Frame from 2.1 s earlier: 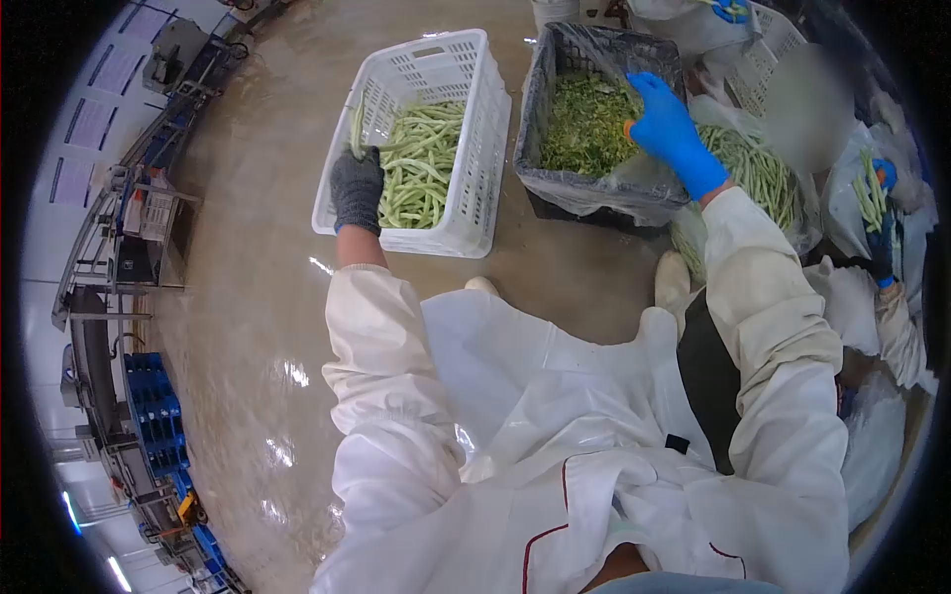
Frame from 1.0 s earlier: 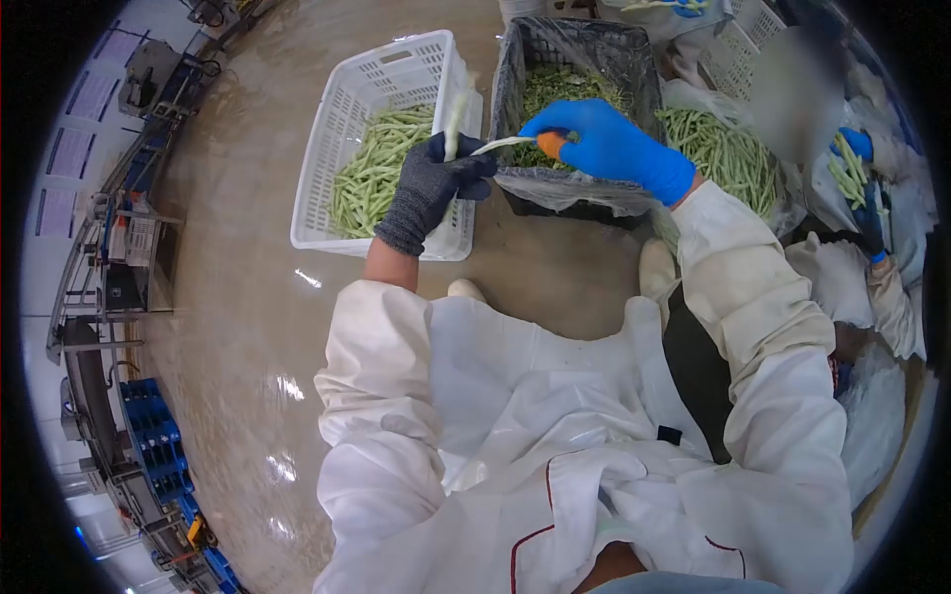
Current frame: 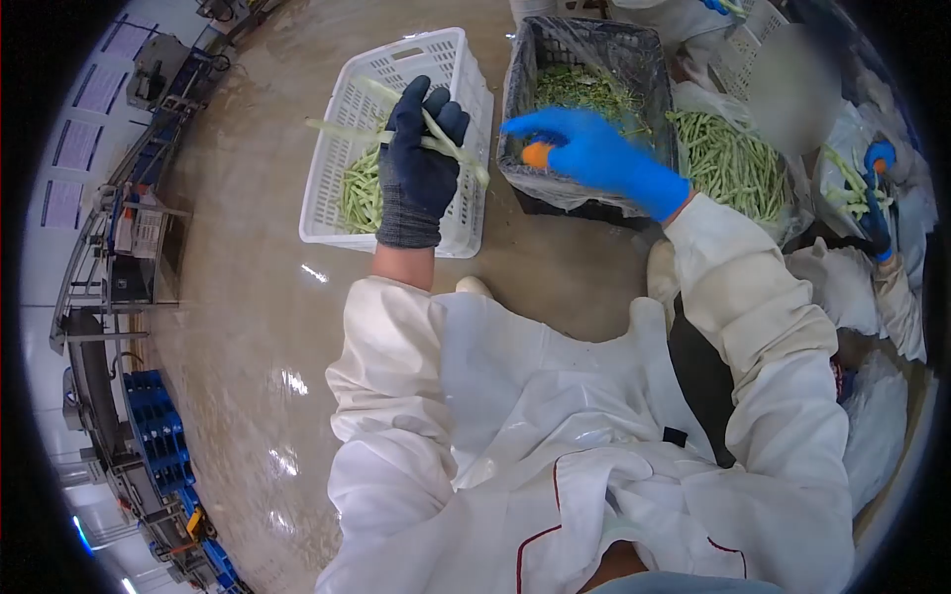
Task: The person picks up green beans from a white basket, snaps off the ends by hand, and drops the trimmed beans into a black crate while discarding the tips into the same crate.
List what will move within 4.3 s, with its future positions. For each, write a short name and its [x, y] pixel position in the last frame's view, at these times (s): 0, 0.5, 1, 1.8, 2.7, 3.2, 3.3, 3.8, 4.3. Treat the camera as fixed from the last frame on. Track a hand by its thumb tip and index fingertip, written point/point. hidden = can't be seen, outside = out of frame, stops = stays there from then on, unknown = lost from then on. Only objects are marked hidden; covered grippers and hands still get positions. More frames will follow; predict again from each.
small bunch of green beans: [413, 138] [449, 128] [439, 118] [338, 170] [513, 134] [348, 137] [352, 135] [490, 119] [431, 141]
left hand: [405, 105]/[422, 83] [447, 103]/[472, 95] [484, 120]/[488, 111] [359, 149]/[365, 161] [524, 162]/[531, 157] [342, 108]/[365, 80] [364, 107]/[382, 79] [515, 146]/[517, 118] [423, 121]/[449, 69]
right hand: [541, 152]/[515, 129] [519, 164]/[503, 143] [537, 156]/[516, 137] [629, 71]/[628, 45] [565, 111]/[545, 103] [636, 124]/[637, 117] [627, 112]/[622, 98] [540, 126]/[521, 112] [533, 176]/[508, 168]

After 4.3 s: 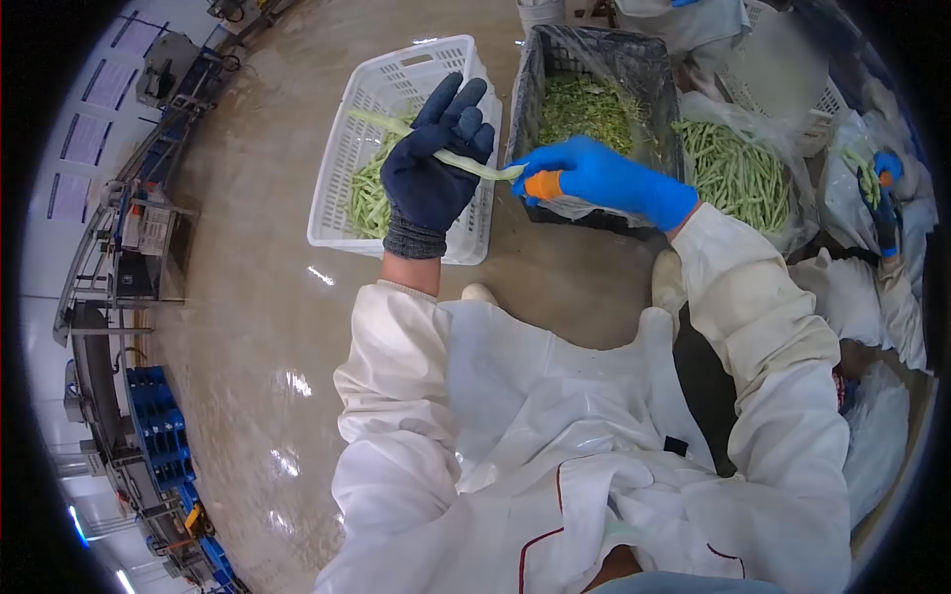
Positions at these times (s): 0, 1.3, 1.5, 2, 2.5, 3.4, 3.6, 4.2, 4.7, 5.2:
large bunch of green beans: hidden hidden hidden hidden hidden [749, 168] [775, 162] [751, 114] [618, 113] [540, 156]
left hand: [431, 132]/[457, 80] [413, 179]/[408, 177] [359, 153]/[349, 171] [409, 153]/[398, 144] [491, 175]/[481, 157] [515, 197]/[497, 183] [518, 201]/[499, 183] [613, 171]/[613, 151] [480, 125]/[467, 80] [512, 102]/[527, 92]
right hand: [538, 187]/[514, 179] [643, 72]/[635, 42] [639, 88]/[630, 63] [761, 159]/[755, 156] [705, 234]/[717, 208] [747, 178]/[753, 169] [769, 169]/[776, 161] [760, 90]/[731, 42] [643, 100]/[599, 51] [537, 147]/[531, 91]

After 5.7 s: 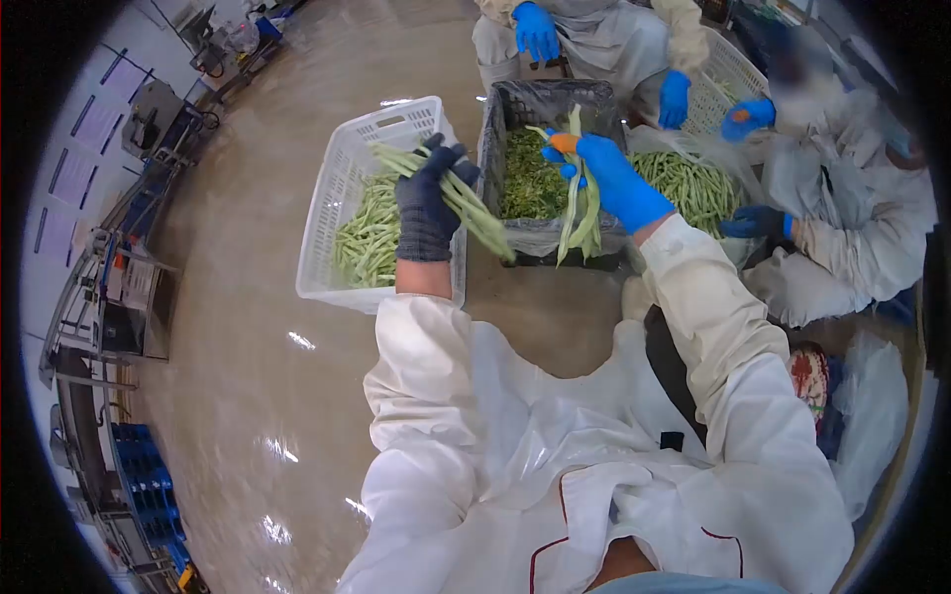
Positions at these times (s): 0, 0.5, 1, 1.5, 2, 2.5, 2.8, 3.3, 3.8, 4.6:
large bunch of green beans: [458, 193] [538, 201] [506, 206] [491, 204] [431, 188] [407, 187] [430, 183] [488, 192] [475, 193] [340, 217]
left hand: [446, 151]/[445, 140] [568, 201]/[565, 181] [538, 213]/[538, 192] [511, 221]/[503, 204] [452, 177]/[447, 158] [415, 159]/[413, 150] [433, 157]/[425, 146] [517, 200]/[505, 181] [497, 207]/[486, 183] [349, 189]/[340, 181]
right hand: [557, 140]/[546, 139] [533, 154]/[518, 137] [574, 126]/[563, 120] [560, 174]/[546, 161] [537, 192]/[541, 196] [504, 196]/[498, 176] [507, 186]/[506, 181] [526, 191]/[514, 175] [542, 183]/[529, 170] [577, 149]/[569, 131]

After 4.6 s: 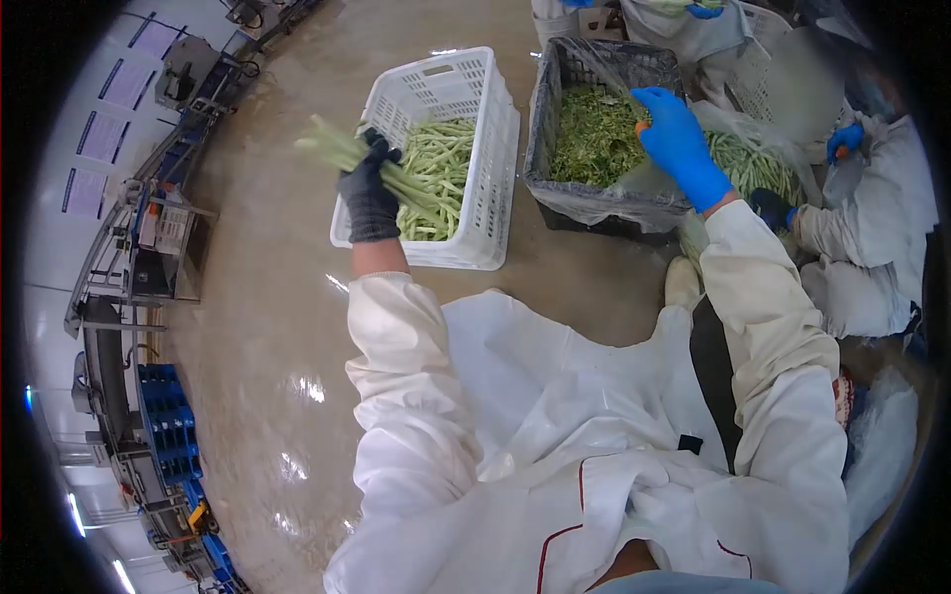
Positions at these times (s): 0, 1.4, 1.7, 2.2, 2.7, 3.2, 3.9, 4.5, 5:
large bunch of green beans: [374, 169] [522, 154] [484, 159] [523, 153] [375, 160] [509, 170] [515, 181] [526, 170] [466, 149]
left hand: [386, 140]/[376, 131] [550, 150]/[548, 132] [505, 138]/[505, 125] [544, 171]/[540, 161] [406, 147]/[388, 142] [536, 176]/[542, 156] [535, 165]/[547, 166] [545, 156]/[550, 139] [477, 115]/[461, 111]
right hand: [640, 117]/[632, 97] [599, 140]/[582, 128] [612, 133]/[596, 114] [584, 206]/[587, 203] [635, 130]/[623, 110] [605, 124]/[579, 84] [601, 145]/[579, 130] [594, 129]/[573, 117] [558, 181]/[541, 166]

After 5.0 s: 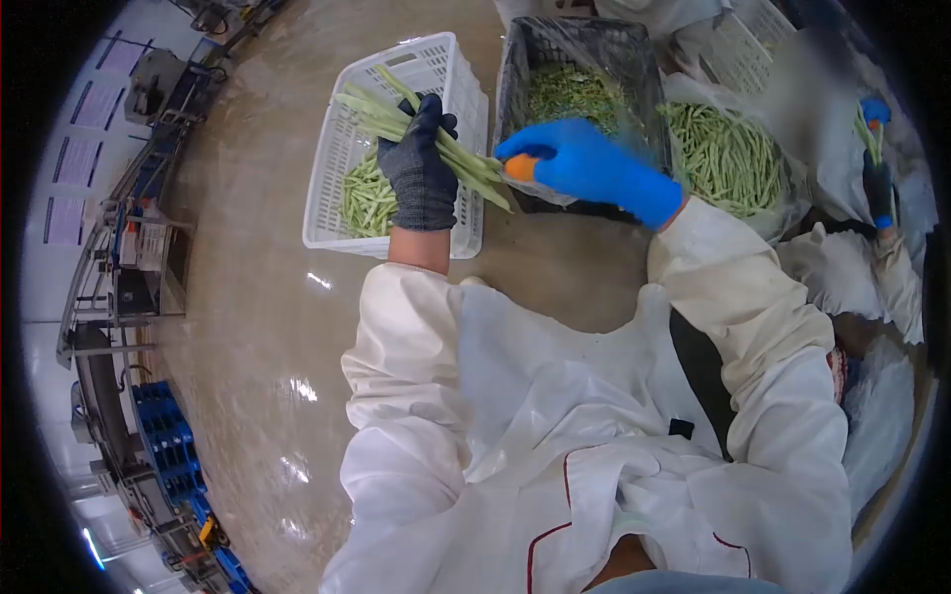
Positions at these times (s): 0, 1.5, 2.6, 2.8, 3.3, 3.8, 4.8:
large bunch of green beans: [425, 140] [407, 160] [456, 149] [426, 147] [427, 148] [429, 160] [472, 170]
left hand: [434, 103]/[418, 100] [419, 134]/[431, 119] [467, 128]/[479, 110] [418, 108]/[423, 91] [436, 108]/[425, 103] [450, 146]/[440, 140] [512, 166]/[513, 156]
right hand: [523, 166]/[504, 150] [615, 75]/[600, 42] [563, 131]/[536, 111] [566, 124]/[539, 100] [513, 174]/[509, 169] [591, 78]/[584, 64] [549, 130]/[526, 113]

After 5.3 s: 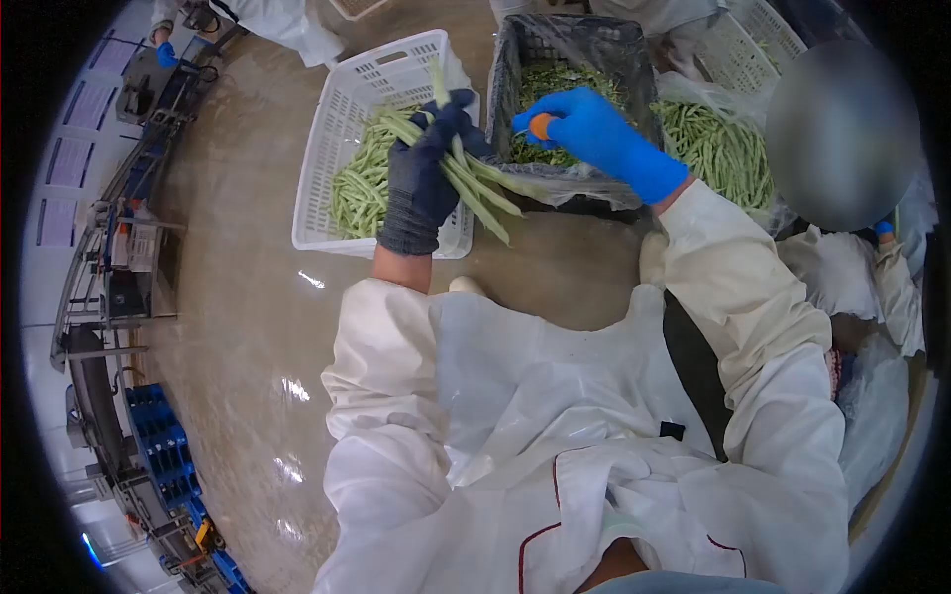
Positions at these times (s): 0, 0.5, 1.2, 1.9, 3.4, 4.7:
large bunch of green beans: [453, 157] [492, 176] [454, 161] [465, 161] [451, 147] [426, 157]
left hand: [452, 116]/[470, 103] [513, 141]/[527, 138] [483, 142]/[491, 127] [476, 130]/[484, 115] [461, 117]/[459, 95] [440, 132]/[446, 117]
right hand: [545, 121]/[527, 107] [549, 61]/[535, 56] [544, 147]/[508, 121] [551, 125]/[526, 112] [505, 162]/[506, 160] [554, 129]/[541, 128]

